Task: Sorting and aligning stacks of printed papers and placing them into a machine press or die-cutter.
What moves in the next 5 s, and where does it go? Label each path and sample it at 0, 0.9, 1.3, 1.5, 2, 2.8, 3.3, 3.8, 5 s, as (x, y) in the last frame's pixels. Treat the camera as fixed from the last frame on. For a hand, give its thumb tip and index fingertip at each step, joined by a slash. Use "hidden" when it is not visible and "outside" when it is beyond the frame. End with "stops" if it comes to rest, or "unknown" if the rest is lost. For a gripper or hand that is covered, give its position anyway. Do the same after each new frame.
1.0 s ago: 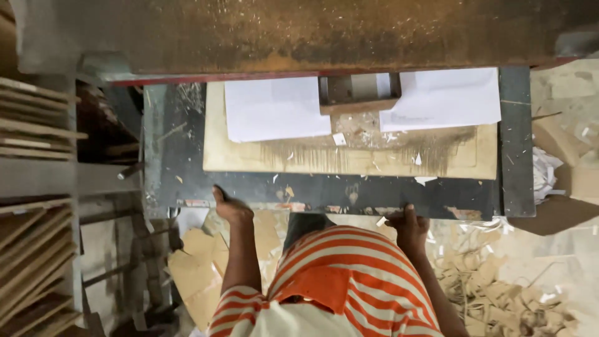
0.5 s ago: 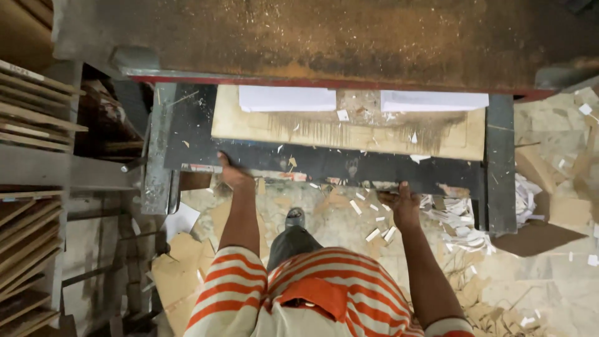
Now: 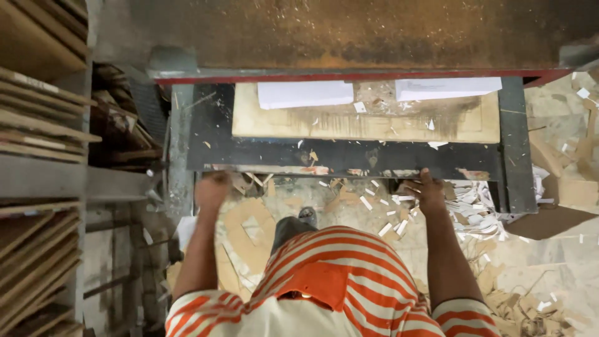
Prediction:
black sliding press tray with beige cutting board: (356, 122) (338, 114) (344, 115) (346, 116) (356, 110) (368, 112) (358, 109) (367, 97) (362, 151)
metal press lever: (154, 170) (138, 149) (156, 139) (158, 147) (153, 159) (153, 159) hidden hidden hidden
left hand: (229, 171)/(224, 175) (127, 138)/(115, 142) (150, 131)/(139, 133) (160, 138)/(155, 135) (289, 151)/(290, 147) (320, 153)/(316, 148) (347, 139)/(348, 133) (304, 148)/(305, 143) (294, 220)/(299, 217)
right hand: (426, 167)/(421, 174) (403, 154)/(397, 158) (407, 157)/(402, 161) (411, 159)/(406, 164) (422, 152)/(416, 159) (413, 163)/(410, 158) (373, 154)/(374, 144) (381, 145)/(383, 137) (380, 226)/(378, 212)

